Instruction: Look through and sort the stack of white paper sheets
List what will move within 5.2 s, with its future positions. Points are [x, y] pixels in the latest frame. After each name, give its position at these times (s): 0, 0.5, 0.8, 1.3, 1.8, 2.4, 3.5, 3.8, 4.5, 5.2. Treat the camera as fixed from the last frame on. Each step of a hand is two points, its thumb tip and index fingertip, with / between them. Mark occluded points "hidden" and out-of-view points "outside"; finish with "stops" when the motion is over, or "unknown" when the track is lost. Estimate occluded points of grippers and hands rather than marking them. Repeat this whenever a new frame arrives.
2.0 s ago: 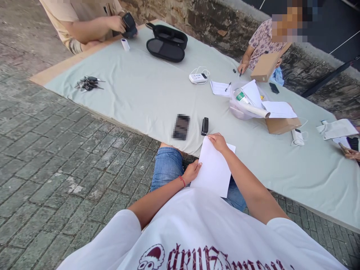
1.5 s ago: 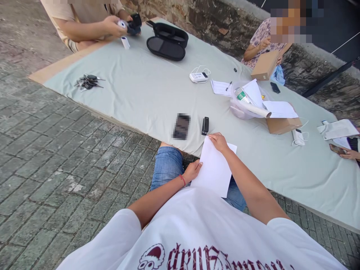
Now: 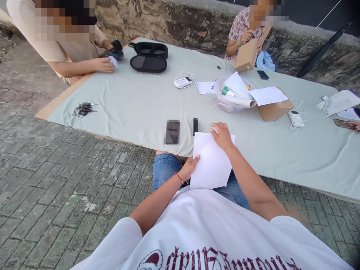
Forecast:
left hand: [200, 155]/[204, 158] [202, 156]/[206, 159] [202, 155]/[205, 157] [200, 154]/[203, 156] [199, 152]/[202, 154] [198, 152]/[200, 154] [195, 156]/[200, 159] [197, 164]/[200, 164] [196, 161]/[200, 160] [197, 158]/[201, 158]
right hand: [211, 130]/[209, 127] [238, 160]/[230, 156] [229, 165]/[224, 160] [225, 164]/[220, 160] [227, 163]/[221, 163] [227, 162]/[220, 164] [223, 162]/[218, 165] [222, 161]/[218, 165] [221, 156]/[218, 160] [221, 154]/[218, 158]

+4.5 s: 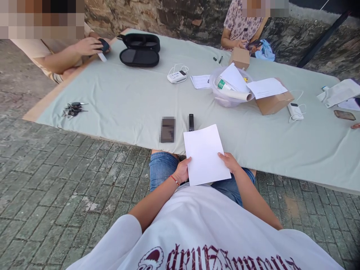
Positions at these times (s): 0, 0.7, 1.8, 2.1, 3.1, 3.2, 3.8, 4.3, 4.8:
left hand: [193, 159]/[196, 158] [193, 156]/[197, 156] [195, 162]/[200, 162] [196, 166]/[201, 169] [181, 147]/[182, 149] [182, 138]/[183, 139] [190, 133]/[188, 134] [190, 134]/[188, 137] [191, 136]/[188, 137]

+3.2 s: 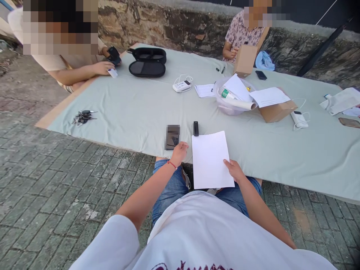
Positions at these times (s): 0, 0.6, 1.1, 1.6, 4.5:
left hand: [187, 145]/[188, 146] [194, 140]/[192, 141] [195, 142]/[192, 144] [195, 144]/[192, 144] [192, 136]/[190, 136]

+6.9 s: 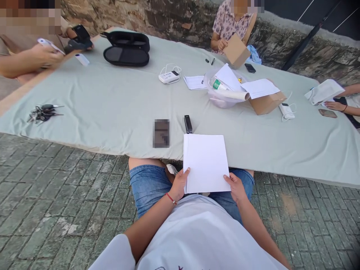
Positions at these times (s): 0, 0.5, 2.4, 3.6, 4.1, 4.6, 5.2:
stack of white paper sheets: [206, 163] [213, 158] [211, 160] [206, 163] [212, 161] [205, 164] [201, 165]
left hand: [192, 169]/[193, 168] [190, 162]/[188, 161] unknown
right hand: [225, 176]/[223, 176] [239, 173]/[238, 171] [228, 175]/[227, 172] [225, 175]/[223, 172] [236, 173]/[236, 170] [222, 174]/[221, 170] [220, 173]/[218, 170]

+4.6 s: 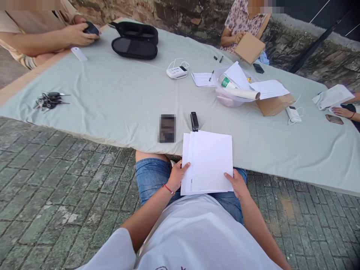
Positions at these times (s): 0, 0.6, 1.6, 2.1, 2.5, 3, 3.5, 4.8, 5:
stack of white paper sheets: [209, 162] [206, 163] [221, 159] [222, 161] [221, 161] [221, 161] [219, 151] [217, 160] [217, 161]
single white paper sheet: hidden hidden [181, 167] [175, 153] [221, 148] [208, 154] [207, 159] [225, 158] [225, 159]
left hand: [191, 163]/[190, 161] [187, 162]/[191, 163] [171, 160]/[172, 161] [163, 151]/[162, 155] [209, 166]/[215, 168] [200, 168]/[203, 168] [209, 175]/[213, 173] [217, 169]/[221, 161] [213, 168]/[215, 161]
right hand: [226, 173]/[225, 169] [224, 172]/[221, 169] [235, 170]/[233, 166] [236, 172]/[234, 167] unknown

